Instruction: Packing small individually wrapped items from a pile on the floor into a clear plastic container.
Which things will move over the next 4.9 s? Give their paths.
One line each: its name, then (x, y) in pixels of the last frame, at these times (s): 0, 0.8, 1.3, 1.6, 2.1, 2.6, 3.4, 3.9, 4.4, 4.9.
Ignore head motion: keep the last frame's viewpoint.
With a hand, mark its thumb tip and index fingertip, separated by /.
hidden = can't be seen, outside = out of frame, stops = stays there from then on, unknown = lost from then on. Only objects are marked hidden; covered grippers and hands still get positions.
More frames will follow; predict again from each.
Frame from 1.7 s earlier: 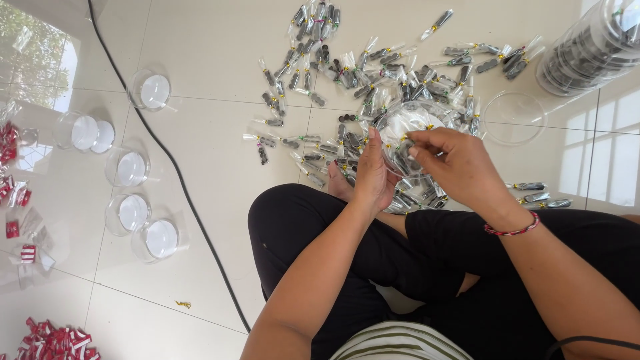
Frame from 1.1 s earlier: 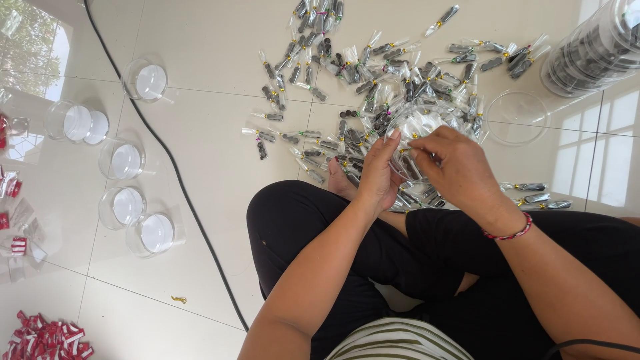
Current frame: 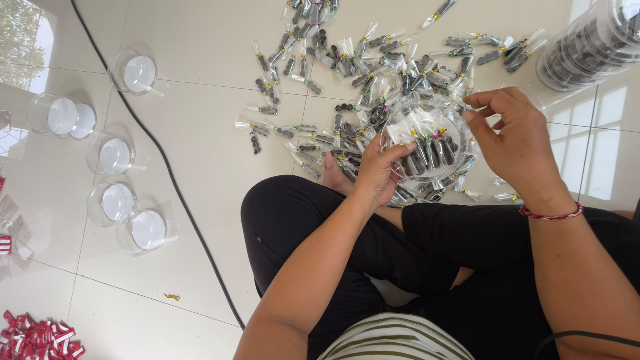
clear round plastic container: (424, 139) (421, 138) (399, 120) (394, 120) (390, 121) (405, 131) (414, 130) (426, 139) (419, 144) (413, 149)
clear round plastic lid: (514, 112) (514, 112) (514, 112) (514, 112) (514, 112) (519, 111) (513, 70) (417, 138) (404, 144) (412, 149)
left hand: (408, 148)/(403, 128) (387, 128)/(394, 130) (379, 126)/(371, 118) (375, 123)/(371, 119) (371, 126)/(367, 123) (376, 131)/(381, 128) (381, 126)/(391, 120) (389, 130)/(405, 131) (381, 130)/(403, 128) (367, 118)/(392, 123)
right hand: (468, 119)/(465, 107) (454, 121)/(449, 111) (460, 125)/(457, 123) (429, 173)/(414, 169) (471, 133)/(478, 111) (486, 139)/(527, 102) (568, 48)/(568, 39) (458, 119)/(460, 96) (425, 192)/(442, 104) (407, 188)/(432, 109)

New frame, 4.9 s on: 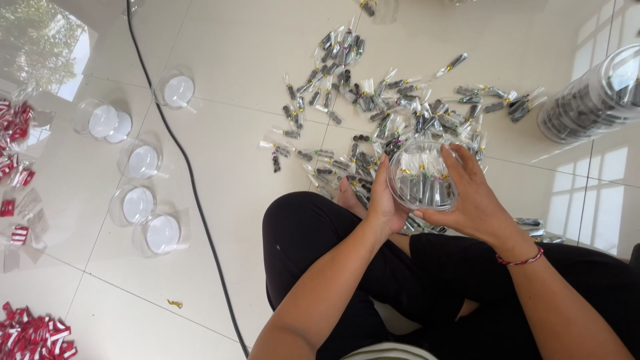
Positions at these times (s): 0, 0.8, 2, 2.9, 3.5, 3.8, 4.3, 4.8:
clear round plastic container: (424, 177) (435, 164) (441, 150) (444, 153) (450, 158) (451, 158) (501, 167) (556, 164)
clear round plastic lid: (425, 175) (429, 167) (435, 143) (434, 150) (429, 151) (439, 147) (562, 193) outside
left hand: (383, 145)/(406, 151) (391, 150)/(428, 147) (399, 136)/(439, 131) (396, 135)/(431, 130) (407, 136)/(441, 130) (411, 137)/(450, 131) (453, 132)/(518, 138) (497, 136)/(583, 130)
right hand: (416, 212)/(444, 143) (429, 204)/(454, 138) (465, 185)/(474, 101) (449, 205)/(457, 129) (443, 212)/(442, 122) (448, 210)/(434, 126) (498, 234)/(476, 120) (557, 241)/(517, 120)

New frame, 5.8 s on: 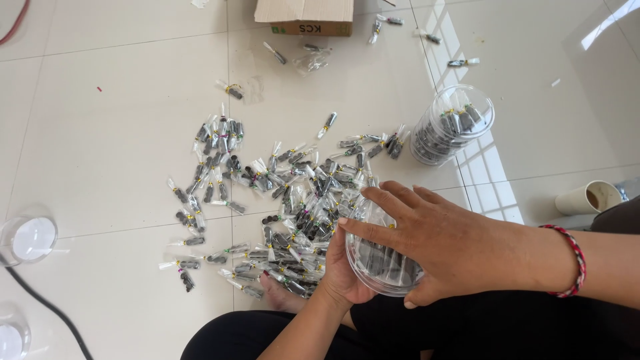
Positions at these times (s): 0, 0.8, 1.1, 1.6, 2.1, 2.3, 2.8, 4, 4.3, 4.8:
clear round plastic container: (388, 247) (394, 233) (397, 233) (408, 234) (408, 233) (412, 230) (410, 235) (412, 242) (407, 238) (404, 241)
clear round plastic lid: (390, 246) (401, 226) (400, 229) (408, 232) (407, 232) (411, 230) (410, 234) (411, 241) (407, 236) (399, 241)
left hand: (340, 212)/(394, 197) (335, 219)/(395, 200) (343, 215)/(393, 202) (362, 219)/(400, 212) (364, 220)/(402, 211) (365, 218)/(405, 212) (366, 227)/(405, 222) (360, 220)/(404, 213) (364, 222)/(401, 211) (353, 223)/(396, 210)
right hand: (419, 305)/(349, 226) (421, 286)/(376, 175) (432, 285)/(373, 201) (436, 286)/(373, 207) (438, 287)/(374, 209) (439, 286)/(377, 206) (433, 293)/(377, 210) (432, 297)/(377, 216) (413, 293)/(383, 200) (406, 298)/(379, 203)

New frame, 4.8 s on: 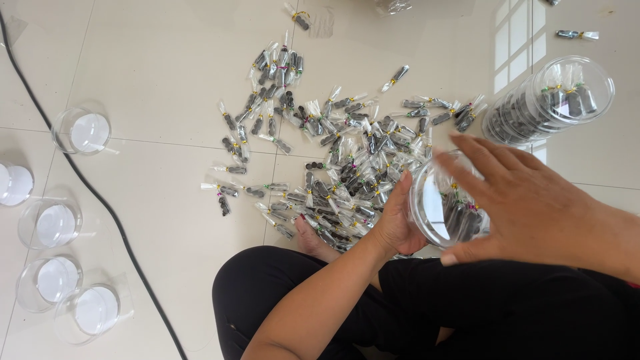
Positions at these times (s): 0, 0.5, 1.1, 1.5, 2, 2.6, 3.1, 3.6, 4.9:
clear round plastic container: (452, 203) (454, 208) (460, 206) (469, 213) (458, 211) (458, 204) stops
clear round plastic lid: (455, 201) (458, 207) (465, 204) (474, 212) (463, 208) (464, 201) stops
left hand: (403, 172)/(448, 169) (408, 171)/(454, 181) (418, 174)/(455, 172) (432, 187)/(471, 178) (412, 173)/(464, 186) (419, 186)/(456, 177) (409, 175)/(454, 179) (410, 174)/(450, 181) (412, 181)/(452, 181)
right hand: (446, 260)/(442, 155) (481, 270)/(425, 183) (458, 266)/(440, 163) (445, 243)/(452, 148) (468, 268)/(429, 179) (445, 258)/(445, 156) (459, 268)/(437, 168) (462, 264)/(428, 175) (452, 259)/(436, 166)

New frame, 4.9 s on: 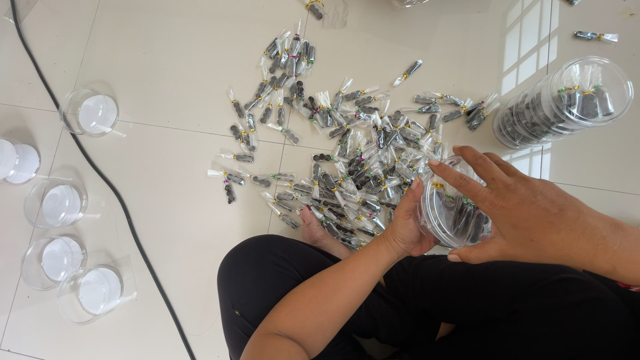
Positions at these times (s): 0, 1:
right hand: (454, 258)/(440, 163) (444, 247)/(452, 148)

